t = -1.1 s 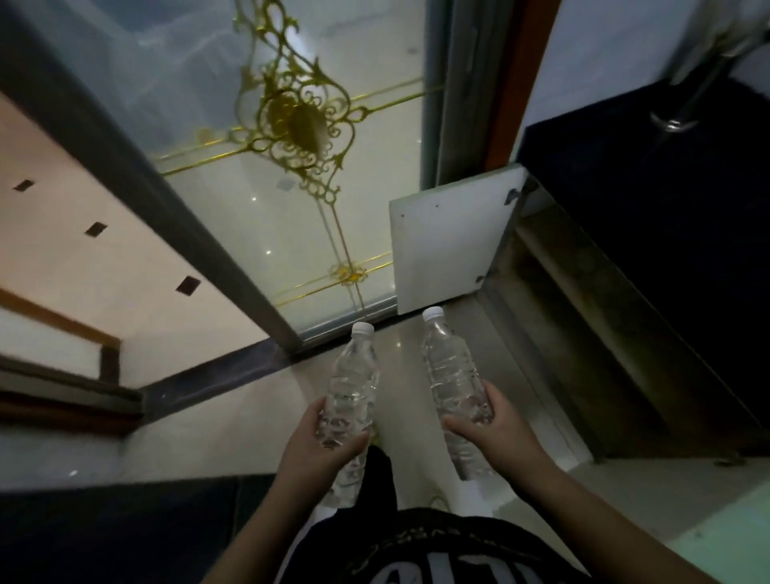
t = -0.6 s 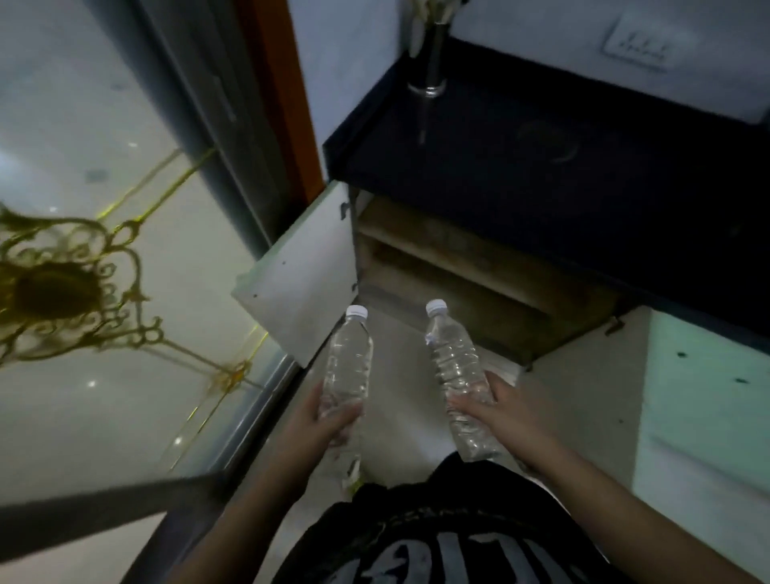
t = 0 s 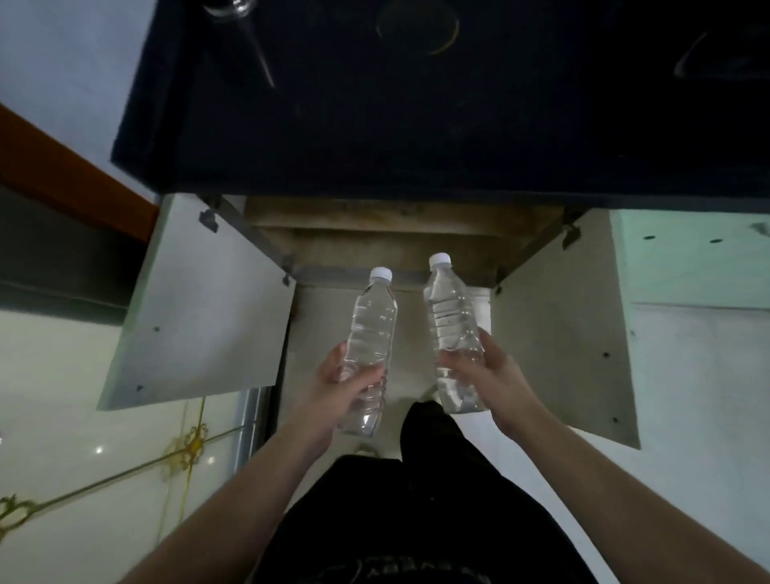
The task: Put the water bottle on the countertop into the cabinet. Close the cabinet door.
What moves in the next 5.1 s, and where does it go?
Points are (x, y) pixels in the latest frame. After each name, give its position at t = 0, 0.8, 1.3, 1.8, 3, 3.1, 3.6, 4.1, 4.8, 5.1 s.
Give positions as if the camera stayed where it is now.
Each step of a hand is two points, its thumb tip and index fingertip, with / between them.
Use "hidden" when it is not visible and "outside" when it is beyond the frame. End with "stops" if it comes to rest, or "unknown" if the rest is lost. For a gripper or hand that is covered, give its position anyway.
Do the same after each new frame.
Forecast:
clear water bottle with white cap: (369, 352) (383, 251) (391, 228) (395, 201) (397, 181) (397, 180) (397, 180) hidden hidden hidden
clear water bottle with white cap: (454, 334) (437, 258) (427, 227) (431, 205) (428, 193) (429, 192) (429, 186) hidden hidden hidden
left hand: (386, 370)/(374, 348) (394, 273)/(387, 253) (401, 253)/(389, 234) (410, 223)/(399, 221) (395, 207)/(397, 211) (397, 206)/(398, 205) (405, 220)/(402, 199) (393, 266)/(393, 242) (358, 371)/(369, 338) (357, 385)/(354, 355)
right hand: (441, 356)/(448, 333) (419, 283)/(440, 262) (413, 252)/(439, 231) (416, 225)/(445, 215) (416, 236)/(434, 223) (412, 237)/(432, 220) (409, 235)/(426, 212) (423, 277)/(439, 256) (487, 411)/(515, 378) (579, 424)/(647, 402)

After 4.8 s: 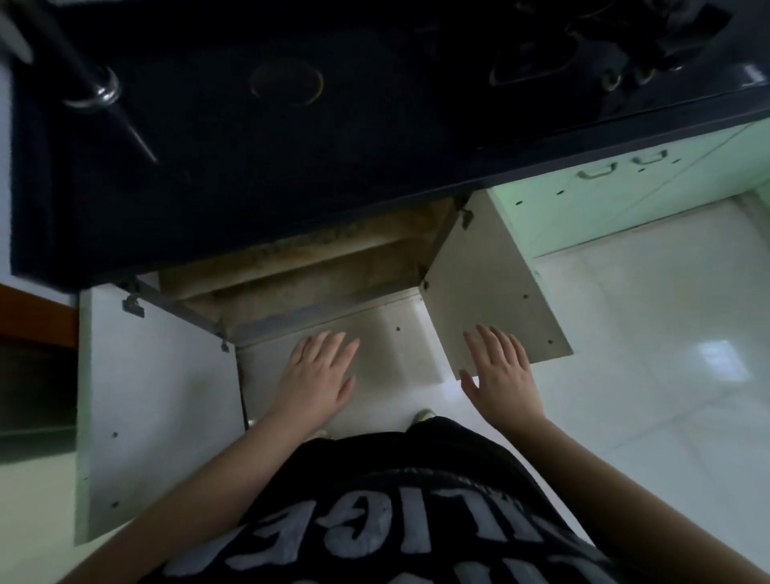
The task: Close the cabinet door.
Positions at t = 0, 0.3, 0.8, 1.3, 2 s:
pale green cabinet door: (156, 403) (156, 403) (156, 403) (180, 375) (232, 342)
pale green cabinet door: (491, 289) (491, 289) (461, 297) (423, 277) (420, 276)
left hand: (348, 381)/(344, 352) (349, 396)/(334, 375) (271, 427)/(256, 391) (134, 454)/(57, 424) (259, 354)/(235, 323)
right hand: (463, 371)/(473, 336) (529, 353)/(565, 317) (465, 375)/(505, 334) (356, 350)/(397, 301) (383, 317)/(369, 281)

